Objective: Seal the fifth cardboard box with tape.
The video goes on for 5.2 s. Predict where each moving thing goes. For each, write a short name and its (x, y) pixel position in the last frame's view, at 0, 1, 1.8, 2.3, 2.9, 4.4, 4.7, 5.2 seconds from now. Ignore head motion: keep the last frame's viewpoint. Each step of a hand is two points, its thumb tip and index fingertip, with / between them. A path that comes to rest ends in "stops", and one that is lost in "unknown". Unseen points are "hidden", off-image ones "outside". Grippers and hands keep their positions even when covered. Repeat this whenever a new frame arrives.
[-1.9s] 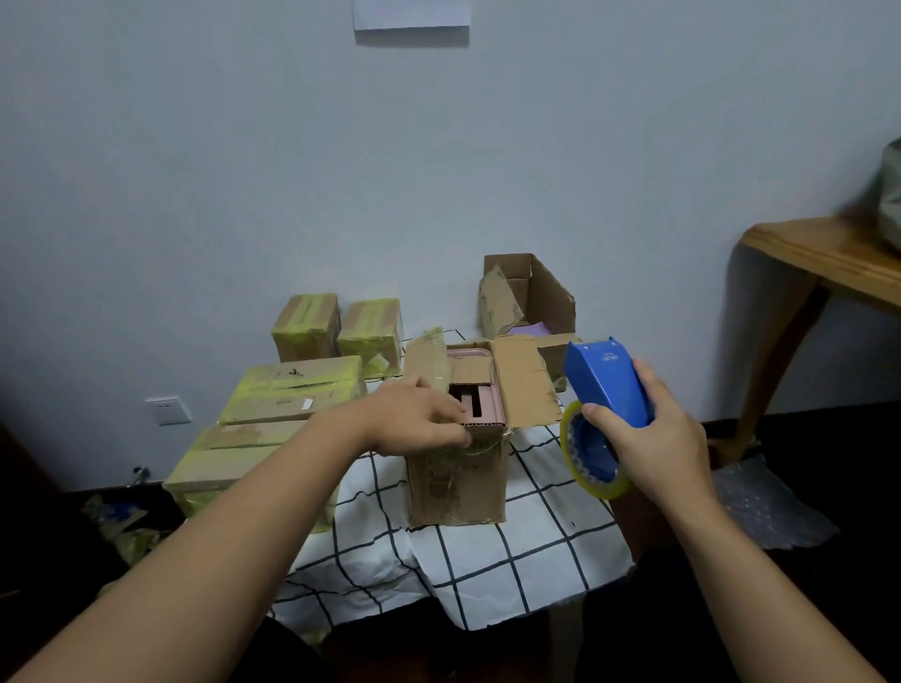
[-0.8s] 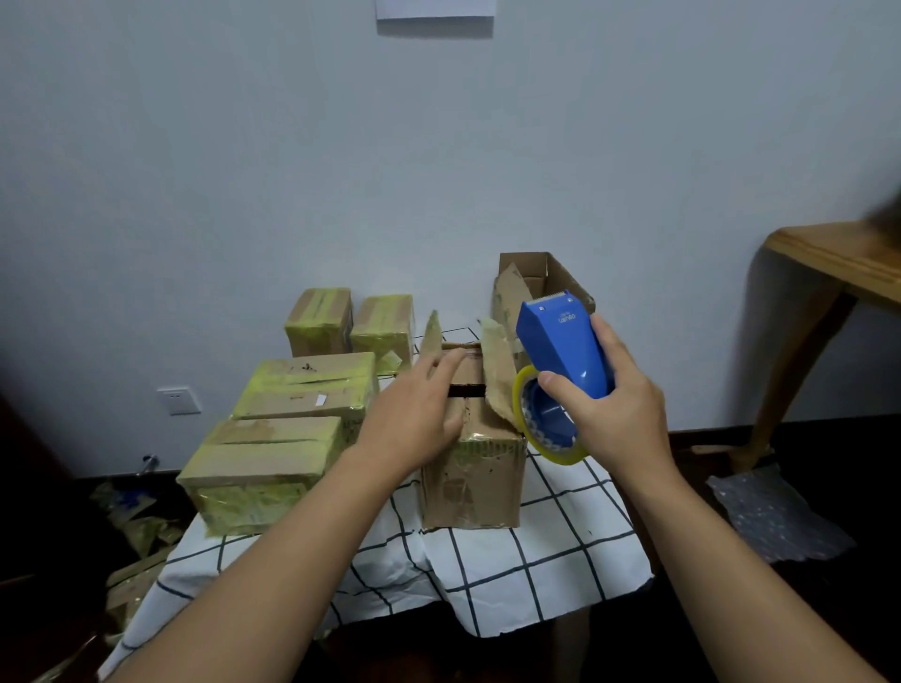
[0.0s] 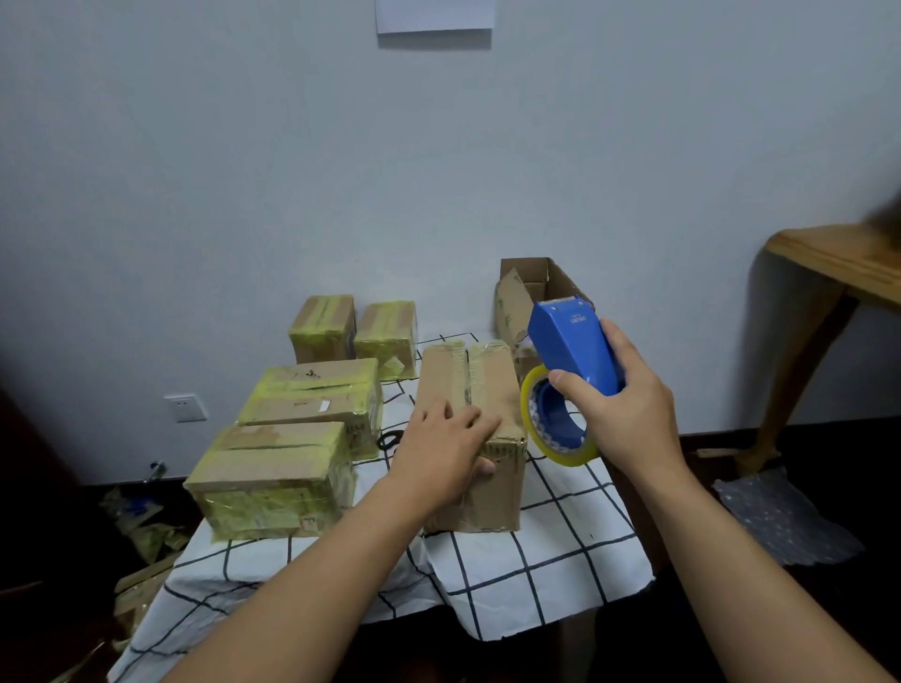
brown cardboard box with shipping label: (472, 430) (494, 454) (509, 489) (517, 426) (501, 458) stops
blue tape dispenser with yellowish tape roll: (570, 376) (523, 357) (519, 352) (525, 304) (487, 364) (500, 366) (505, 368) (503, 374)
left hand: (495, 455)/(496, 407) (442, 456)/(448, 425) (460, 512)/(463, 440) (468, 425)/(467, 374) (443, 436)/(446, 403) (393, 371)/(390, 388) (391, 383)/(386, 402) (406, 411)/(394, 423)
right hand: (557, 370)/(605, 316) (511, 363)/(534, 286) (507, 356)/(524, 283) (514, 307)/(536, 234) (481, 372)/(463, 308) (489, 371)/(459, 318) (489, 376)/(461, 322) (491, 377)/(456, 334)

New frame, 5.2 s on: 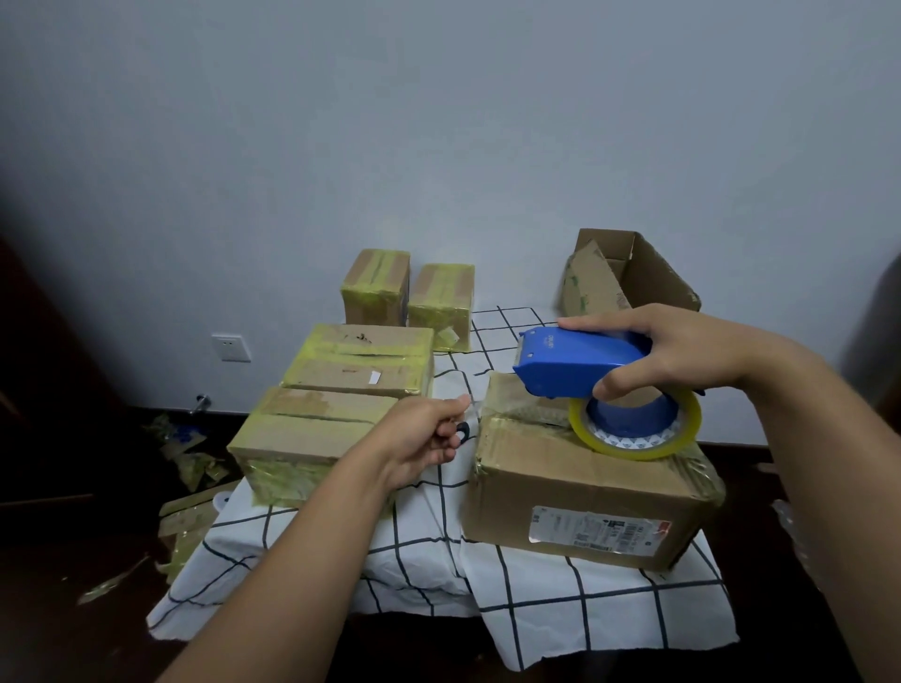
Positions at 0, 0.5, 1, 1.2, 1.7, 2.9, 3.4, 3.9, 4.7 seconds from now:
brown cardboard box with shipping label: (588, 476) (588, 476) (588, 476) (591, 478) (592, 476) (592, 477) (600, 478) (597, 477) (546, 457)
blue tape dispenser with yellowish tape roll: (608, 384) (609, 385) (610, 387) (609, 386) (608, 385) (647, 399) (662, 406) (654, 409) (591, 397)
left hand: (472, 402)/(458, 415) (486, 408)/(472, 434) (470, 407)/(450, 389) (547, 435)/(503, 380) (525, 430)/(488, 381) (548, 431)/(524, 366) (550, 435)/(527, 395) (584, 495)/(547, 404) (556, 478)/(535, 365)
right hand: (595, 387)/(549, 324) (598, 390)/(553, 324) (596, 388)/(554, 322) (588, 390)/(556, 322) (585, 383)/(558, 316) (618, 390)/(579, 333) (630, 398)/(594, 338) (621, 398)/(584, 343) (558, 382)/(543, 329)

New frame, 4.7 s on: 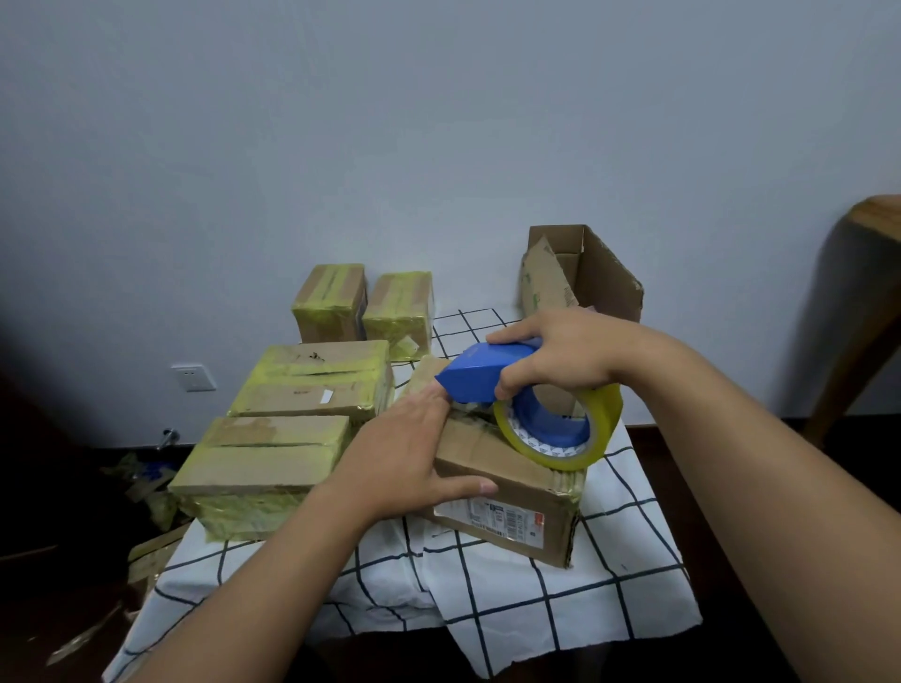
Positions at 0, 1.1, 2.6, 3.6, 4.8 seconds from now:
brown cardboard box with shipping label: (493, 462) (507, 468) (510, 456) (544, 479) (557, 492)
blue tape dispenser with yellowish tape roll: (529, 397) (587, 407) (681, 431) (674, 500) (769, 625)
left hand: (499, 483)/(475, 370) (504, 491)/(487, 384) (630, 484)/(551, 385) (613, 493)/(613, 429) (594, 505)/(598, 414)
right hand: (493, 386)/(480, 333) (552, 412)/(520, 352) (641, 428)/(619, 357) (660, 490)/(675, 411) (756, 610)/(763, 507)

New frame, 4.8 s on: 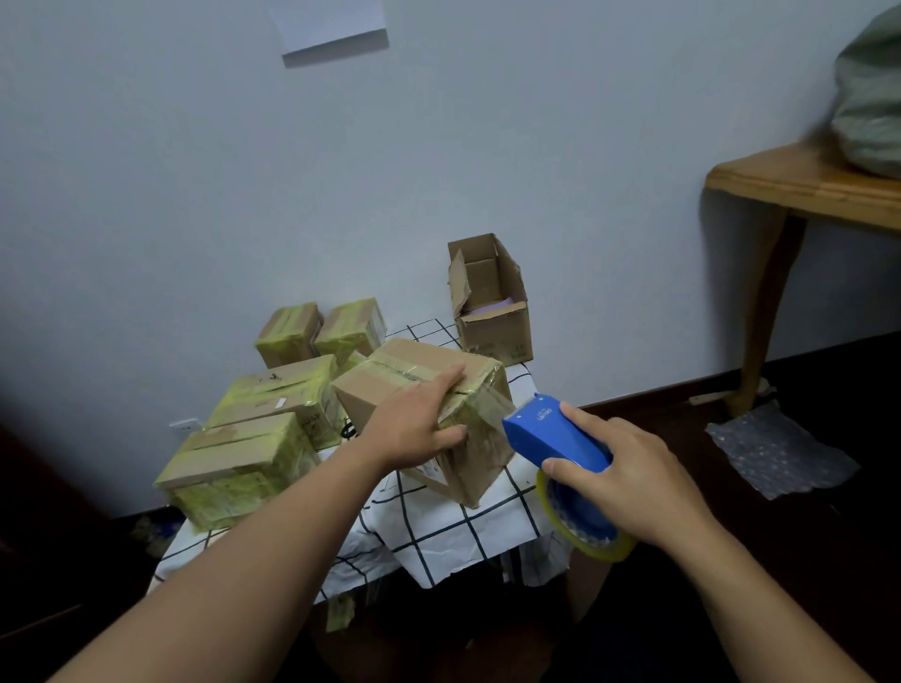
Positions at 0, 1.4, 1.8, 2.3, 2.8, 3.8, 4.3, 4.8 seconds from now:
brown cardboard box with shipping label: (425, 415) (426, 414) (425, 414) (437, 415) (425, 417) (410, 435) (400, 424) (397, 394)
blue tape dispenser with yellowish tape roll: (566, 468) (540, 457) (552, 478) (571, 467) (536, 483) (520, 491) (469, 312) (453, 310)
left hand: (466, 426)/(462, 361) (484, 405)/(475, 372) (483, 408)/(476, 373) (469, 433)/(452, 376) (464, 416)/(439, 374) (444, 459)/(441, 423) (396, 353)/(405, 342) (440, 366)/(427, 340)
right hand: (547, 454)/(562, 392) (494, 442)/(511, 422) (504, 465)/(529, 450) (541, 444)/(559, 395) (513, 468)/(538, 416) (501, 494)/(528, 421) (451, 298)/(490, 247) (437, 300)/(472, 257)

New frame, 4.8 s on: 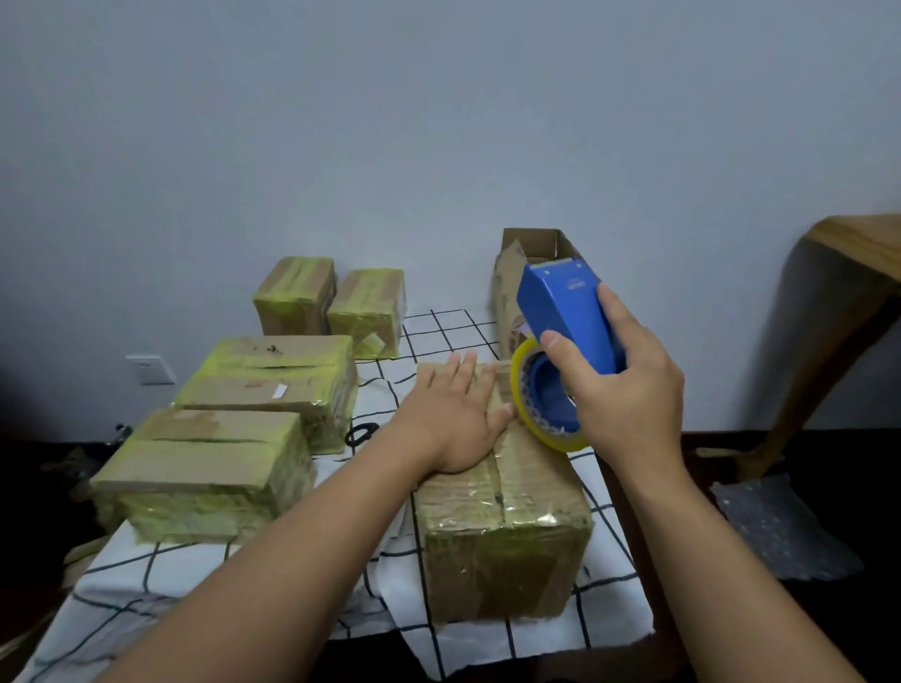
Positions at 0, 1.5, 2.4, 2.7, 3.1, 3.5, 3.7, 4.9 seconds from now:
brown cardboard box with shipping label: (500, 486) (485, 532) stops
blue tape dispenser with yellowish tape roll: (566, 349) (565, 351) (676, 586) outside outside outside outside (682, 581)
left hand: (508, 404)/(489, 359) (489, 526)/(493, 476) (443, 425)/(465, 464) (551, 501)/(536, 549) (571, 603)/(548, 607) (428, 513)/(502, 620) (452, 569)/(471, 614) (409, 500)/(409, 520)
right hand: (554, 333)/(608, 282) (548, 340)/(604, 276) (668, 593)/(718, 423) outside/(708, 573) outside/(664, 618) outside/(629, 587) outside/(611, 594) (642, 584)/(608, 490)

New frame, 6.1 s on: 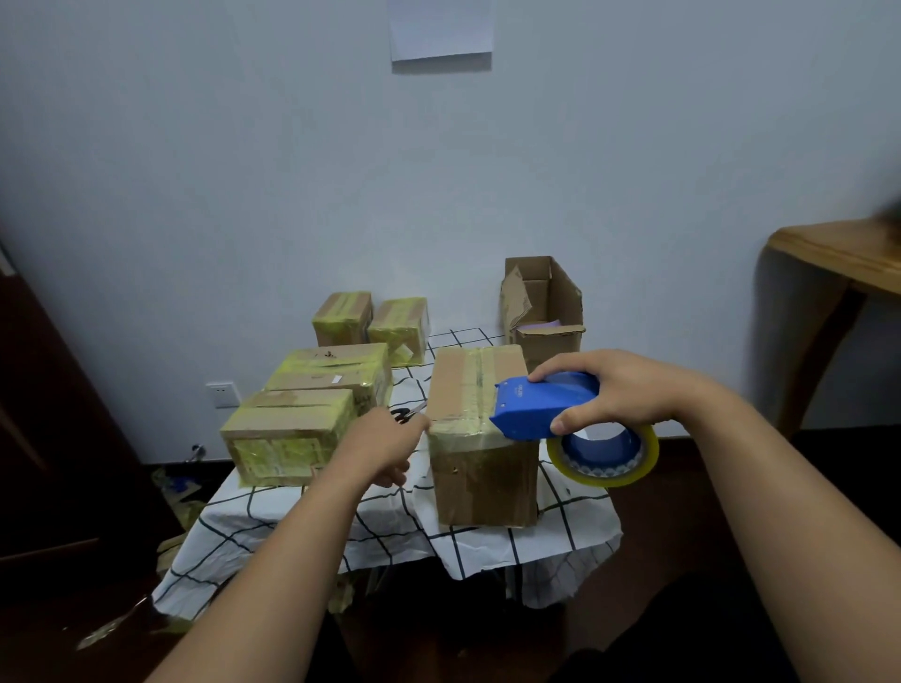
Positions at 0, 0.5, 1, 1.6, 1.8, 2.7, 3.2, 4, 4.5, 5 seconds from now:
blue tape dispenser with yellowish tape roll: (574, 421) (563, 419) (559, 409) (562, 412) (566, 415) (594, 436) (595, 440) (631, 445) (627, 451) (626, 434)
left hand: (420, 415)/(408, 446) (441, 452)/(460, 418) (450, 443)/(460, 414) (458, 454)/(469, 420) (476, 452)/(477, 425) (475, 453)/(492, 416) (511, 456)/(523, 415) (492, 472)/(519, 425) (494, 476)/(524, 427) (493, 471)/(527, 425)
right hand: (546, 424)/(527, 380) (537, 417)/(521, 372) (528, 405)/(515, 360) (534, 412)/(519, 369) (538, 414)/(526, 372) (575, 436)/(559, 390) (579, 439)/(565, 394) (624, 455)/(599, 401) (615, 459)/(581, 407) (593, 442)/(558, 408)

